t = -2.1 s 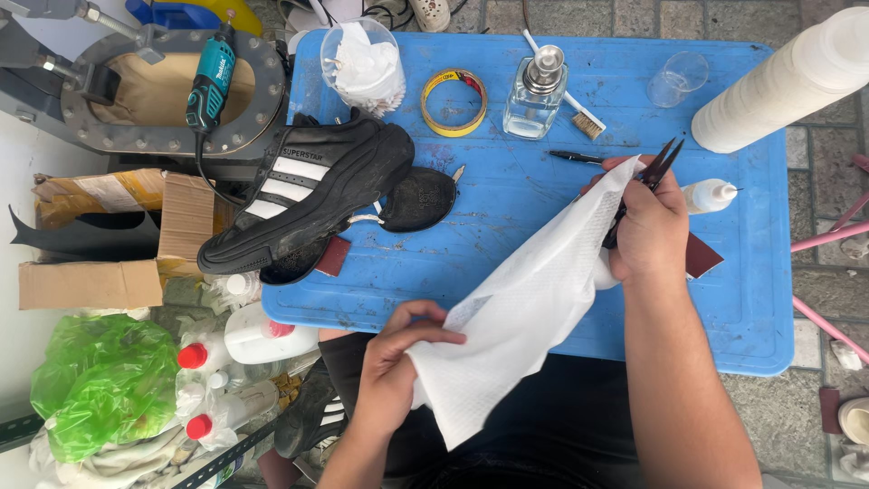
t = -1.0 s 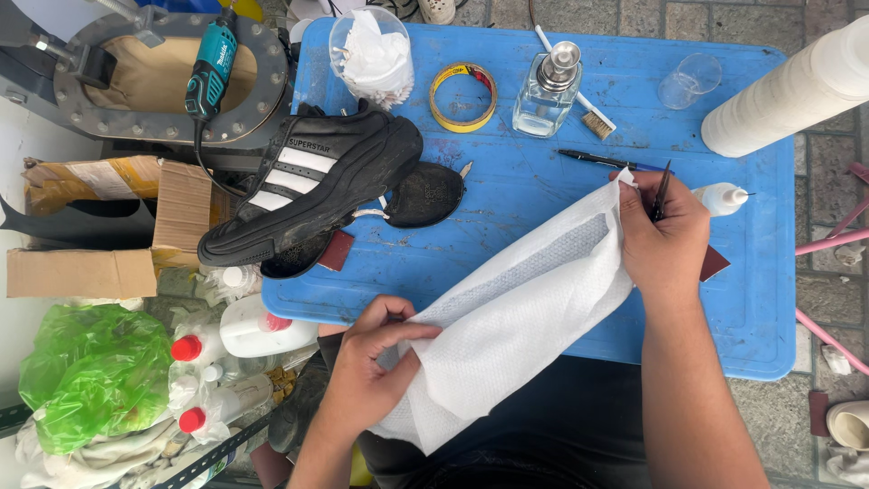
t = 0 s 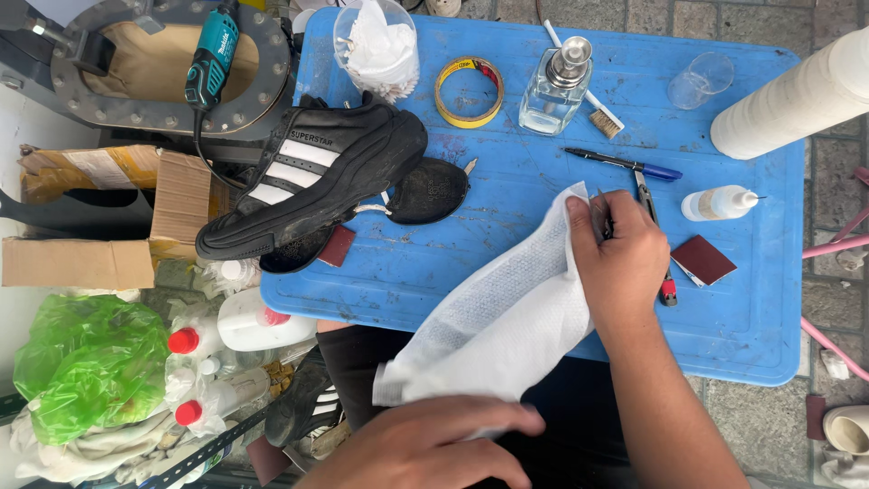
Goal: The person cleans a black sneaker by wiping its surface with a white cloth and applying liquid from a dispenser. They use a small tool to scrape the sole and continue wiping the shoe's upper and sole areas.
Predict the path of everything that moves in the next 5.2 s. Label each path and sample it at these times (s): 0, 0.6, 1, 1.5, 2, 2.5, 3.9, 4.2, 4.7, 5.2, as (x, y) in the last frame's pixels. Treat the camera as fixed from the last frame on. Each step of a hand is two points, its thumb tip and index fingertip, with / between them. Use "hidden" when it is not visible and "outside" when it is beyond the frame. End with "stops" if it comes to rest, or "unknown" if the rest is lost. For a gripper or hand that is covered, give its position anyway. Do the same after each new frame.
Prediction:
large white cloth: (500, 319) (522, 307) (517, 308) (534, 287) (508, 298) (462, 297) (472, 315) (463, 320) stops
black thread snips: (606, 221) (632, 216) (631, 214) (602, 233) (601, 282) (600, 330) (602, 320) (587, 311) (591, 282) (553, 300)
left hand: outside/(500, 480) (521, 284)/(506, 289) (508, 270)/(500, 266) (556, 280)/(519, 242) (492, 234)/(525, 223) (440, 221)/(476, 197) (457, 230)/(484, 210) (444, 230)/(465, 210) (447, 228)/(466, 208) (460, 210)/(463, 212)
right hand: (572, 200)/(596, 221) (597, 193)/(610, 225) (593, 197)/(608, 225) (567, 202)/(591, 233) (599, 254)/(587, 272) (559, 366)/(599, 339) (579, 330)/(575, 330) (550, 346)/(534, 310) (555, 286)/(558, 273) (517, 299)/(540, 299)

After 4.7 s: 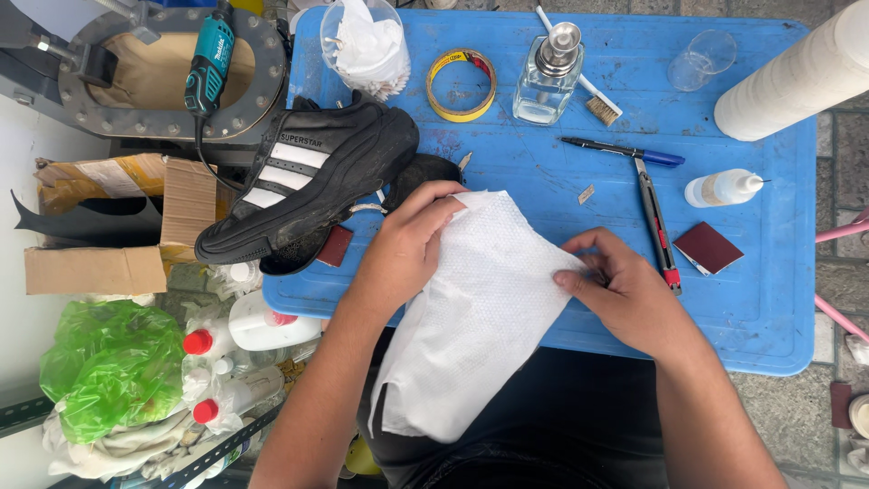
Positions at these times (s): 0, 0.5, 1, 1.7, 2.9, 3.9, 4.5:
large white cloth: (472, 310) (468, 314) (476, 301) (464, 335) (472, 322) (476, 315) (485, 298)
black thread snips: (595, 273) (556, 292) (608, 262) (622, 254) (585, 292) (581, 286) (603, 303)
left hand: (446, 224)/(464, 203) (460, 204)/(464, 207) (464, 202)/(464, 192) (577, 316)/(601, 217) (576, 278)/(570, 254) (578, 276)/(570, 244) (576, 272)/(587, 245)
right hand: (558, 278)/(561, 264) (519, 292)/(543, 292) (569, 262)/(583, 257) (579, 264)/(592, 250) (582, 297)/(568, 300) (576, 288)/(561, 286) (591, 289)/(577, 295)

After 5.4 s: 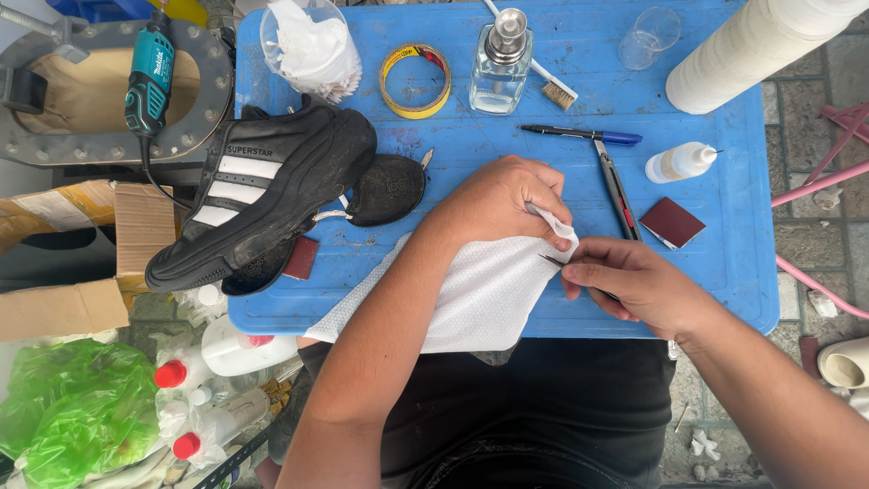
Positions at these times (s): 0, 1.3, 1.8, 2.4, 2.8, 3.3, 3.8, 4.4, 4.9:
black thread snips: (573, 272) (558, 252) (560, 260) (555, 255) (558, 260) (551, 258) (593, 345) (561, 275) (535, 285)
left hand: (561, 249)/(571, 224) (569, 226)/(575, 201) (564, 221)/(576, 200) (568, 217)/(581, 198) (567, 218)/(581, 199) (512, 244)/(531, 218) (541, 241)/(553, 226) (539, 229)/(539, 208) (546, 197)/(543, 184)
right hand: (569, 268)/(564, 278) (554, 247)/(548, 256) (532, 245)/(556, 255) (549, 244)/(536, 248) (532, 238)/(543, 249) (546, 260)/(537, 260) (597, 352)/(574, 311) (524, 286)/(524, 250) (511, 292)/(511, 283)

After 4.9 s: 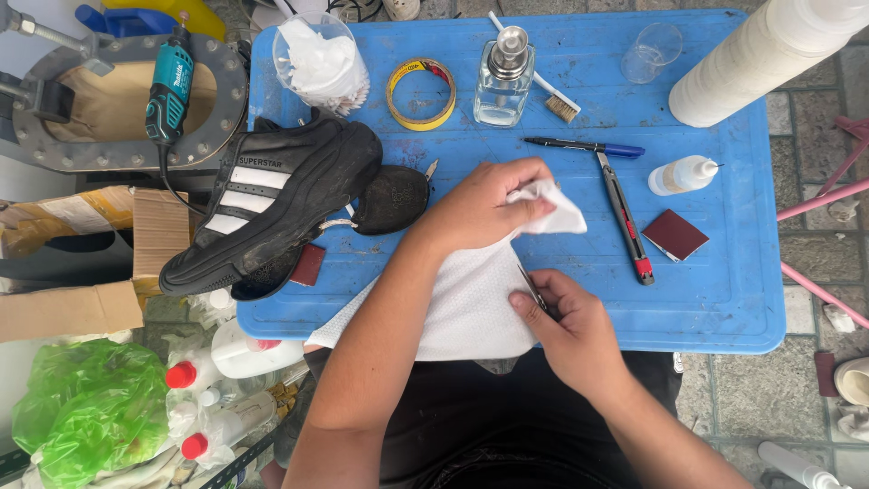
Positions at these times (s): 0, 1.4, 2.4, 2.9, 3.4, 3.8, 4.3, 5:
large white cloth: (468, 302) (475, 392) (508, 350) (482, 328) (389, 342) (282, 395) (272, 401) (243, 416)
small white cloth strip: hidden (339, 206) (365, 78) (314, 87) stops
black thread snips: (538, 295) hidden (585, 269) (552, 259) (466, 342) (529, 258) (562, 200) (558, 190)
black sneaker with white stripes: (274, 201) (274, 201) (274, 201) (274, 201) (274, 201) (274, 201) (274, 201) (298, 247)
left hand: (549, 207)/(547, 194) (309, 122)/(315, 92) (333, 59)/(340, 52) (478, 370)/(439, 273) (368, 351)/(366, 309) (276, 371)/(244, 366) (223, 316)/(185, 306) (258, 297)/(210, 250)
right hand: (514, 301)/(515, 292) (550, 398)/(541, 391) (553, 277)/(551, 273) (523, 273)/(517, 261) (439, 362)/(418, 339) (508, 280)/(502, 241) (573, 226)/(559, 188) (559, 202)/(553, 180)

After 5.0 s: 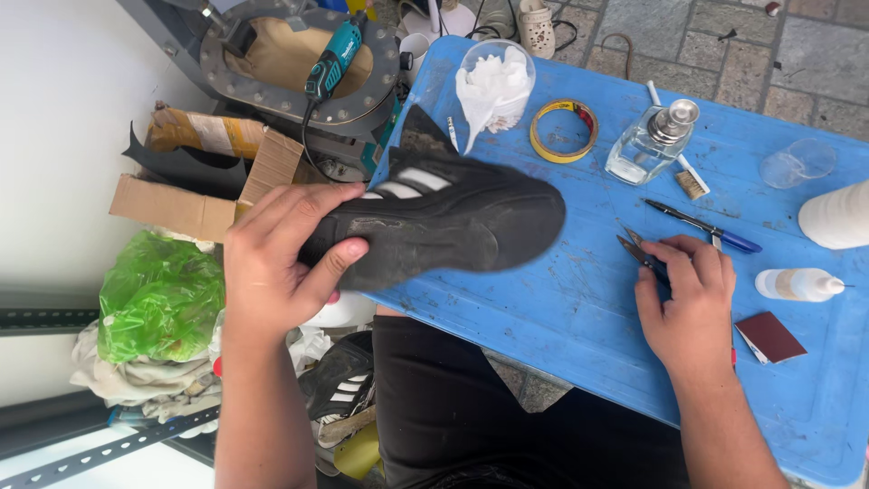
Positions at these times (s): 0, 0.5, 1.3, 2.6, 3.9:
small white cloth strip: (486, 91) (486, 91) (486, 91) (484, 90) (553, 58)
black thread snips: (646, 258) (697, 282) stops
black sneaker with white stripes: (428, 217) (496, 363) (464, 372) (494, 405) (494, 405)
left hand: (370, 248)/(352, 193) (526, 305)/(508, 288) (453, 287)/(450, 241) (442, 243)/(435, 221) (493, 67)/(505, 52)
right hand: (645, 270)/(647, 247) (526, 474)/(552, 338) (476, 453)/(523, 352) (495, 122)/(483, 79) outside

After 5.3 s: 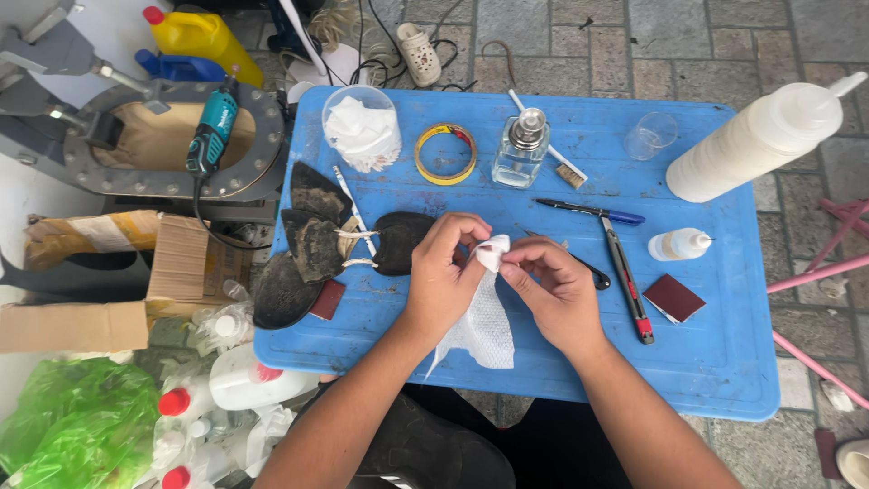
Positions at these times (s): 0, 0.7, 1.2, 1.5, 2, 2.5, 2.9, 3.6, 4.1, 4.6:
small white cloth strip: (483, 306) (511, 299) (519, 289) (508, 284) (495, 267) (568, 148) (528, 120) (538, 113) (540, 117) (536, 125)
left hand: (492, 248)/(483, 234) (507, 277)/(508, 240) (503, 287)/(509, 262) (500, 273)/(497, 251) (496, 268)/(488, 244) (489, 262)/(494, 252) (496, 265)/(499, 257) (501, 269)/(507, 263) (503, 271)/(508, 265) (507, 278)/(513, 271)
right hand: (505, 272)/(506, 259) (517, 259)/(525, 249) (526, 257)/(524, 234) (514, 257)/(518, 245) (503, 262)/(498, 246) (558, 172)/(573, 132) (530, 123)/(524, 110) (524, 127)/(534, 98) (520, 126)/(531, 108) (533, 136)/(531, 121)

